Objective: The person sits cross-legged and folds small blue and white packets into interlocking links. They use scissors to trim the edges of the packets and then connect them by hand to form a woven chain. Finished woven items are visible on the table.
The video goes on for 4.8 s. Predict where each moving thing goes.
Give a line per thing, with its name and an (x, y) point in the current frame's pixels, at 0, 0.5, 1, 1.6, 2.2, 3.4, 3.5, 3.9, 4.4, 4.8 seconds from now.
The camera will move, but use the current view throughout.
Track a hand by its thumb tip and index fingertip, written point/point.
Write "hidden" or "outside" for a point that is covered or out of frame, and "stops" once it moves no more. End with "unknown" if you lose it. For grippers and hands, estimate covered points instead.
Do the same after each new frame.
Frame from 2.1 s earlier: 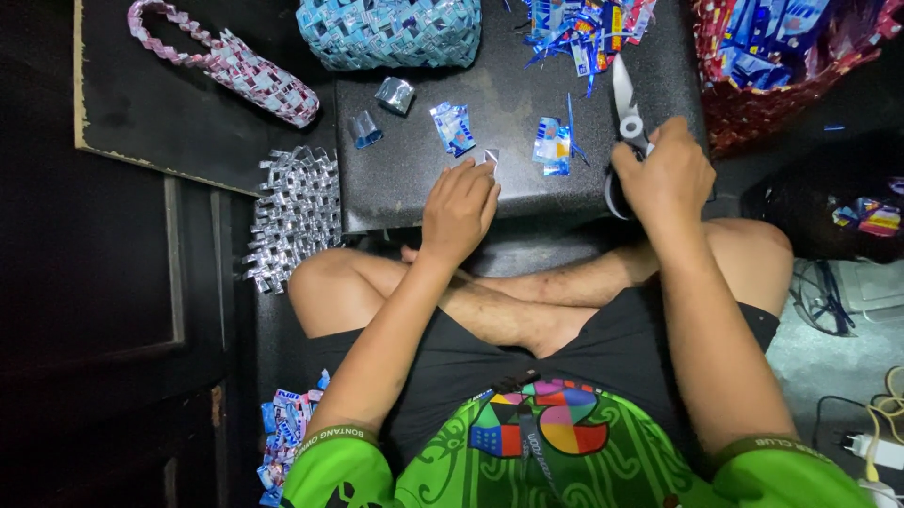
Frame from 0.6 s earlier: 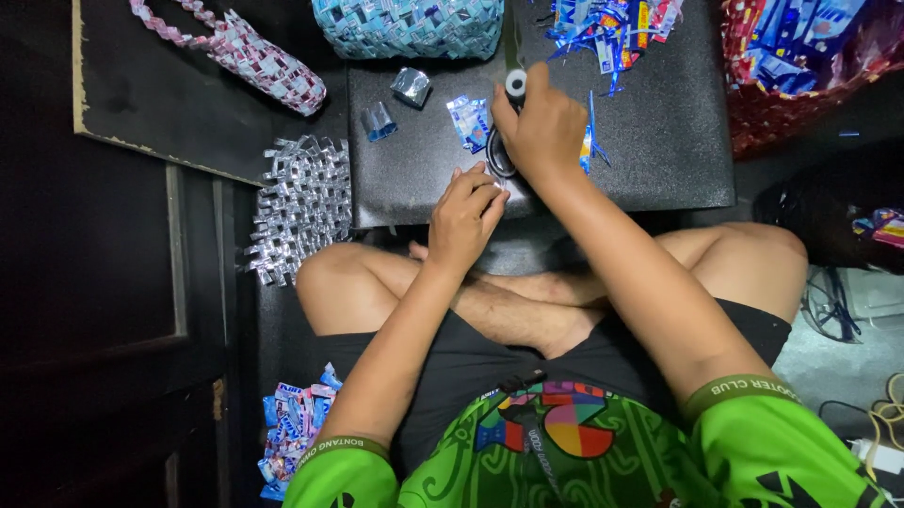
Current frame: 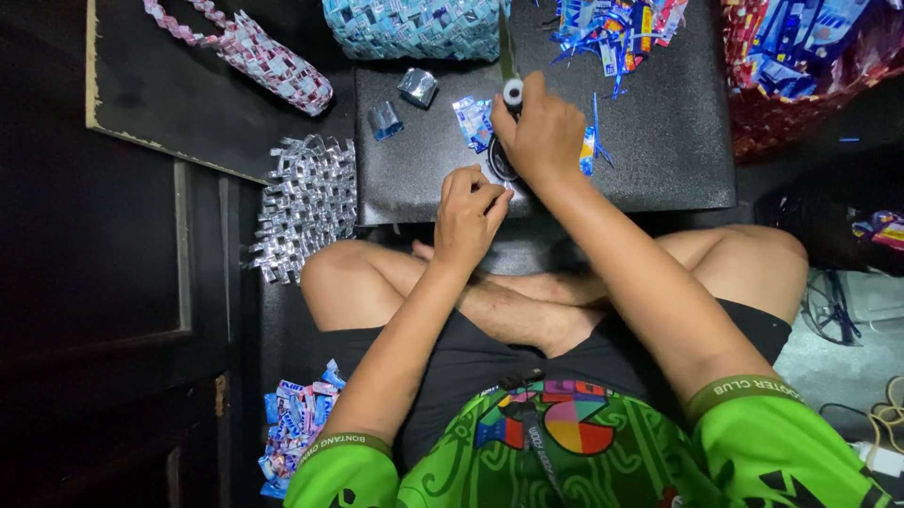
grey and black scissors: (513, 102) (627, 67) (678, 127) stops
small folded silver and blue packet: (503, 183) (496, 183) (509, 204) (529, 251) (539, 249) (543, 235) (545, 234) (543, 242) (534, 247) (534, 270)
left hand: (508, 191)/(501, 194) (520, 203)/(496, 200) (503, 210)/(499, 201) (521, 253)/(516, 243) (523, 241)/(515, 225) (531, 253)/(523, 229) (533, 252)/(522, 230) (531, 254)/(518, 233) (532, 260)/(526, 240) (520, 266)/(516, 266)
right hand: (496, 96)/(527, 102) (602, 57)/(623, 67) (576, 177)/(585, 142) (541, 253)/(543, 250) (558, 249)/(550, 230) (563, 236)/(562, 213) (562, 240)/(561, 213) (553, 249)/(554, 221) (547, 261)/(548, 230) (545, 285)/(547, 260)

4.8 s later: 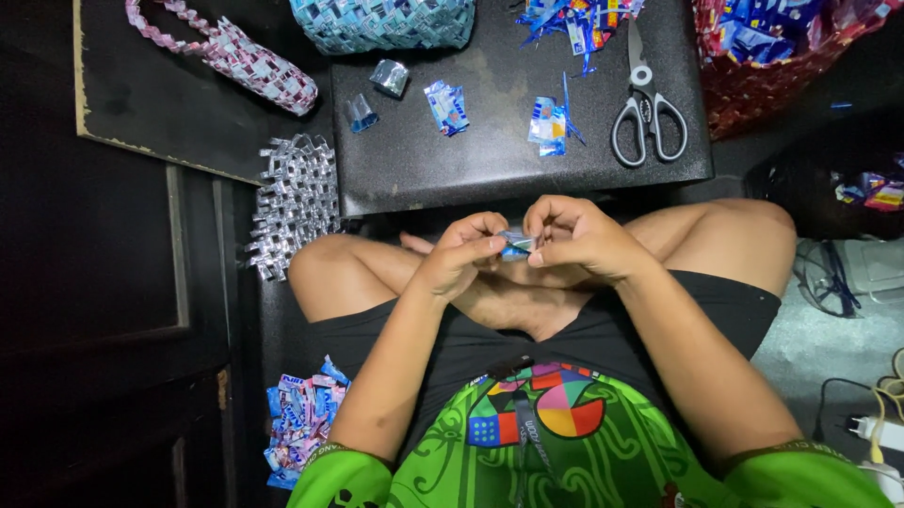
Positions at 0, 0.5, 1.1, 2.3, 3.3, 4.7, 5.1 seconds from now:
small folded silver and blue packet: (517, 244) (505, 246) (523, 278) (535, 281) (529, 253) (491, 155) (489, 165)
left hand: (503, 241)/(500, 242) (496, 234)/(496, 238) (502, 288)/(507, 285) (523, 315)/(519, 293) (515, 265)/(504, 243) (472, 154)/(477, 154) (475, 163)/(471, 169)
right hand: (529, 259)/(530, 234) (525, 253)/(515, 252) (542, 288)/(540, 276) (543, 272)/(557, 273) (543, 248)/(539, 241) (501, 155)/(504, 154) (500, 166)/(509, 162)

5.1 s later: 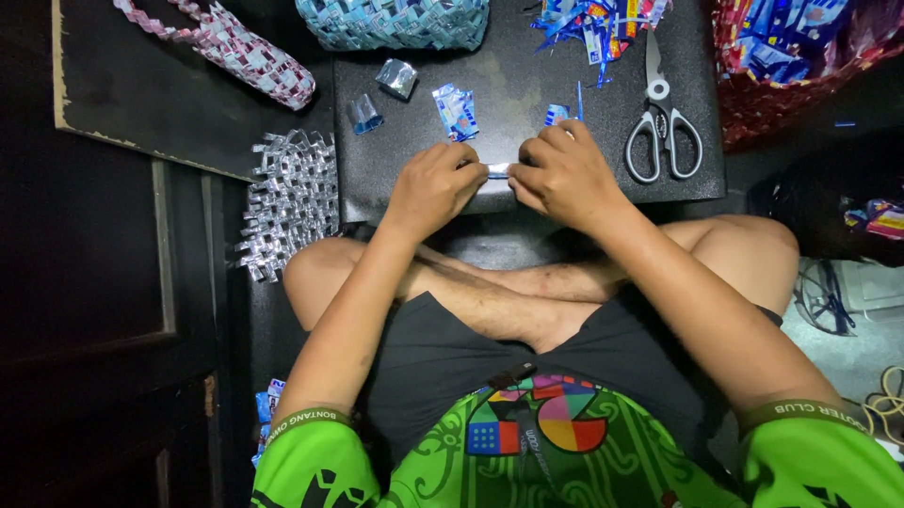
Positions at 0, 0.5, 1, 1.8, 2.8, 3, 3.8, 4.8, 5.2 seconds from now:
grey and black scissors: (660, 106) (660, 106) (660, 106) (660, 106) (671, 108) (644, 109) (539, 144) (524, 111) (547, 137)
left hand: (483, 171)/(478, 176) (478, 173)/(471, 177) (484, 176)/(474, 161) (503, 187)/(517, 188) (513, 190)/(511, 186) stops
right hand: (508, 174)/(516, 170) (517, 168)/(525, 167) (510, 176)/(526, 152) (518, 161)/(530, 114) (650, 129)/(696, 121) (609, 131)/(655, 133) (518, 163)/(521, 139) (503, 133)/(504, 111) (525, 162)/(528, 134)

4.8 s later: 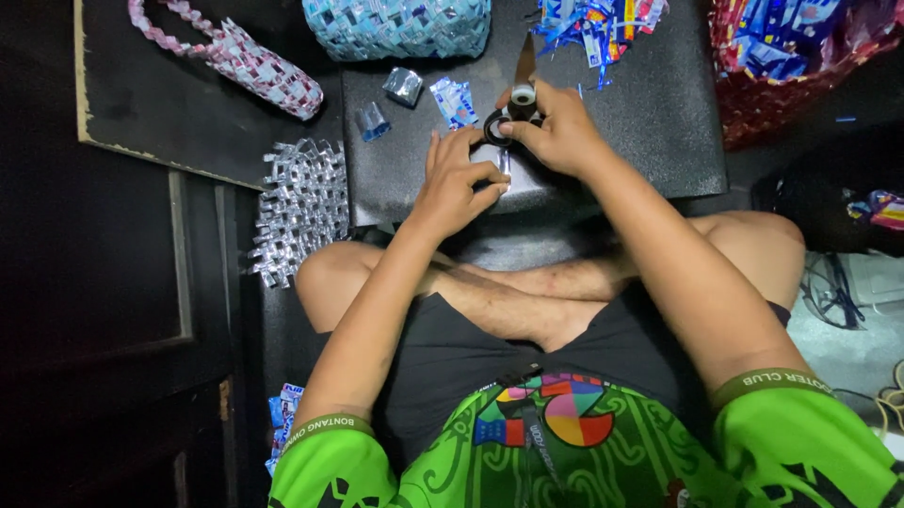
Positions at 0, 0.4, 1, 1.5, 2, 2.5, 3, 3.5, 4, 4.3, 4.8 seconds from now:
grey and black scissors: (521, 104) (544, 128) (525, 138) (529, 139) (525, 145) (530, 147) (670, 111) (663, 117) stops
small folded silver and blue packet: (504, 165) (505, 170) (498, 173) (499, 179) (502, 182) (501, 183) (490, 180) (523, 230) (537, 252) (524, 262) (523, 280)
left hand: (503, 186)/(504, 185) (508, 186)/(505, 183) (495, 184)/(495, 179) (498, 186)/(488, 163) (504, 195)/(491, 139) (507, 195)/(494, 144) (506, 199)/(494, 151) (518, 251)/(508, 212) (530, 254)/(522, 249) (525, 259)/(520, 257) (519, 279)/(514, 280)
right hand: (501, 127)/(503, 105) (524, 154)/(525, 127) (509, 156)/(513, 142) (511, 160)/(509, 139) (509, 171)/(507, 149) (512, 175)/(512, 150) (647, 129)/(675, 120) (535, 232)/(536, 207) (548, 248)/(540, 239) (539, 259)/(526, 246) (535, 284)/(538, 289)

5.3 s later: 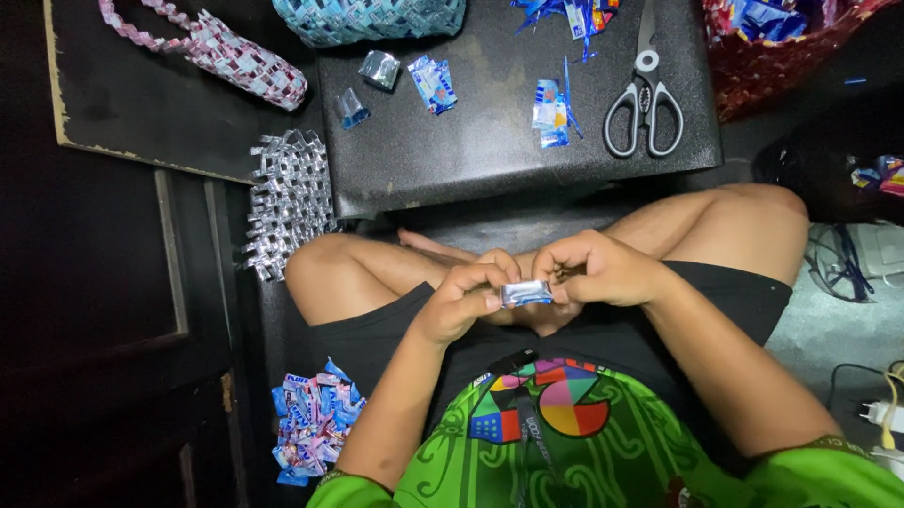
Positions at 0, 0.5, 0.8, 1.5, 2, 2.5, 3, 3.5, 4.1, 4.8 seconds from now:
small folded silver and blue packet: (527, 294) (530, 303) (533, 318) (539, 321) (526, 307) (536, 287) (534, 282) (531, 292) (530, 298) (536, 320)
left hand: (501, 300)/(509, 300) (515, 334)/(511, 313) (509, 331)/(516, 327) (517, 344)/(526, 333) (517, 327)/(524, 332) (533, 311)/(535, 314) (531, 299)/(533, 305) (527, 297)/(526, 307) (520, 286)/(522, 297) (505, 335)/(512, 331)
right hand: (552, 299)/(544, 293) (547, 322)/(549, 306) (535, 325)/(548, 314) (535, 326)/(555, 315) (540, 299)/(541, 282) (547, 276)/(547, 264) (560, 274)/(538, 262) (569, 279)/(545, 277) (555, 319)/(543, 308) (557, 340)/(556, 323)

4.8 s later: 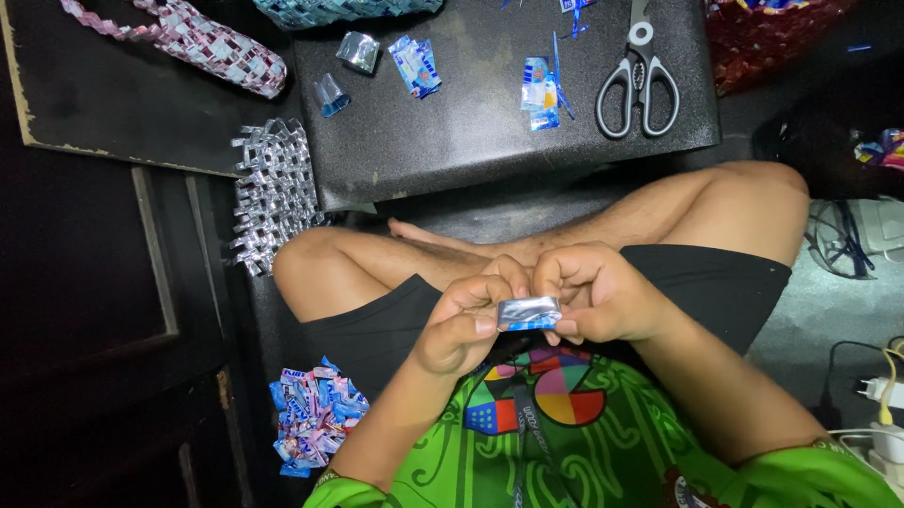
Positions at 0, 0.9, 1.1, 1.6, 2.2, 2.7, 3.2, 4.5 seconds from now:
small folded silver and blue packet: (528, 313) (533, 316) (534, 307) (522, 295) (522, 284) (519, 275) (516, 288) (515, 283)
left hand: (496, 330)/(504, 324) (533, 346)/(532, 330) (542, 341)/(531, 326) (524, 300)/(505, 297) (513, 287)/(499, 288) (502, 276)/(496, 269) (497, 284)/(487, 286) (509, 293)/(486, 284)
right hand: (550, 334)/(549, 315) (548, 282)/(549, 284) (545, 274)/(537, 274) (542, 270)/(544, 275) (549, 268)/(549, 270) (539, 269)/(547, 276) (538, 279)/(546, 288) (534, 300)/(536, 297)

